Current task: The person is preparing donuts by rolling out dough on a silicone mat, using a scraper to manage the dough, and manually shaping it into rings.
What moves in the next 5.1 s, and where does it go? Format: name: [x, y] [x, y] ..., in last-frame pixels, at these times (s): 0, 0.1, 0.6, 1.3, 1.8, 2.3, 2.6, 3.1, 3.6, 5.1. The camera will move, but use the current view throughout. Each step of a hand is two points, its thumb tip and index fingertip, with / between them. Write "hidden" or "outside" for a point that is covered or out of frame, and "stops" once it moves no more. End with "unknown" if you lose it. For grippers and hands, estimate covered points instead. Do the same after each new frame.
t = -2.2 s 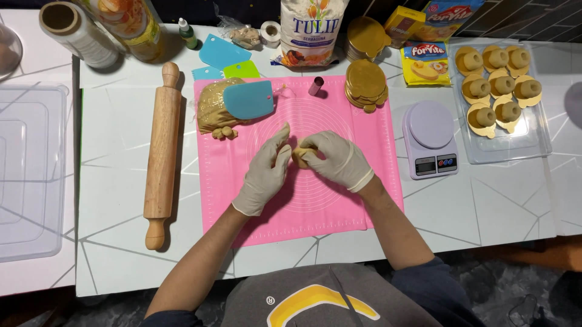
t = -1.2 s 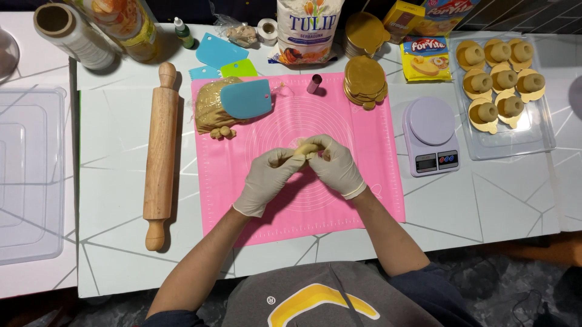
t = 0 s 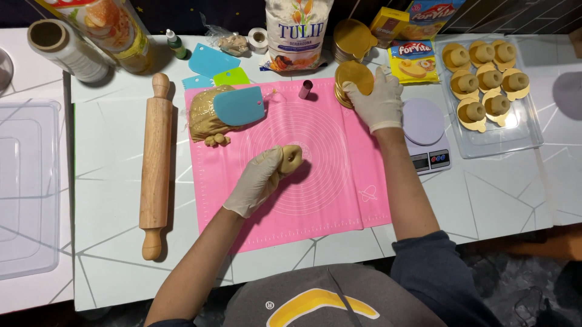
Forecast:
dough ring: [290, 158] [289, 157] [287, 158] [290, 169] [287, 156] [293, 173] [291, 174] [288, 161] [285, 156] [290, 153]
round gold cake board: [354, 78] [354, 77] [348, 97] [286, 162] [284, 158] [290, 174] [289, 175] [287, 162] [283, 158] [286, 154]
left hand: [280, 148]/[284, 152] [276, 146]/[283, 148] [297, 154]/[293, 155] [292, 158]/[274, 136] [266, 139]/[284, 143] [285, 159]/[294, 166] [284, 156]/[296, 164] [280, 142]/[289, 147] [271, 139]/[282, 140] [276, 145]/[292, 139]
right hand: [345, 85]/[377, 70] [343, 87]/[369, 79] [366, 90]/[362, 96] [301, 154]/[298, 160] [294, 163]/[297, 139] [291, 172]/[290, 155] [291, 171]/[288, 157] [305, 160]/[296, 137] [296, 165]/[291, 137] [280, 171]/[290, 158]

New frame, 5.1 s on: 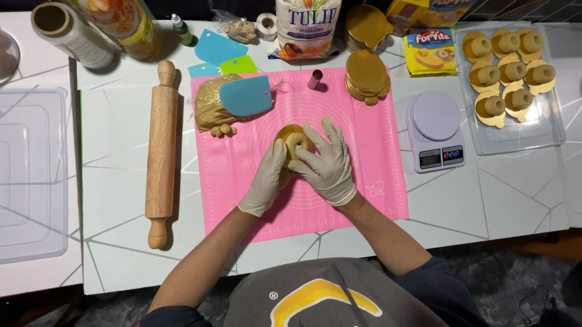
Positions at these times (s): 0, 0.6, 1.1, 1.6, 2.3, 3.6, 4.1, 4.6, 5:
dough ring: [296, 145] [290, 147] [289, 147] [287, 150] [288, 149] [570, 112] [553, 109] [547, 111] [547, 111]
round gold cake board: [292, 146] [282, 147] [285, 149] [280, 150] [287, 150] [566, 116] [549, 111] [543, 112] [543, 112]
left hand: [282, 137]/[299, 131] [283, 142]/[288, 132] [297, 147]/[291, 128] [280, 138]/[285, 129] [267, 131]/[287, 129] [301, 164]/[299, 143] [278, 169]/[281, 154] [231, 135]/[209, 115] [225, 120]/[158, 100]
right hand: [286, 163]/[296, 150] [300, 158]/[298, 130] [303, 165]/[298, 130] [301, 167]/[296, 134] [306, 143]/[301, 136] [579, 124]/[569, 126] [554, 134]/[551, 134] [448, 103]/[441, 106] [242, 115]/[242, 80]

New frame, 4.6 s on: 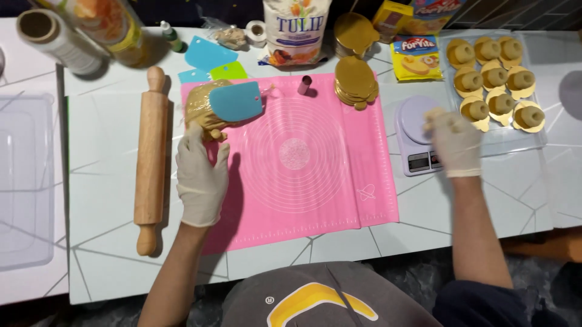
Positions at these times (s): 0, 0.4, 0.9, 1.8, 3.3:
blue rounded dough scraper: [236, 102] [236, 102] [259, 102] [279, 136] [287, 130]
clear plastic wrap sheet: [202, 100] [202, 100] [212, 100] [217, 95] [220, 92]
left hand: [225, 146]/[204, 125] [219, 130]/[151, 110] [202, 125]/[182, 117] [191, 93]/[184, 99] [236, 141]/[243, 123]
right hand: [434, 116]/[428, 119] [236, 125]/[236, 91] [254, 109]/[258, 101] [238, 93]/[238, 88] [282, 164]/[312, 118]

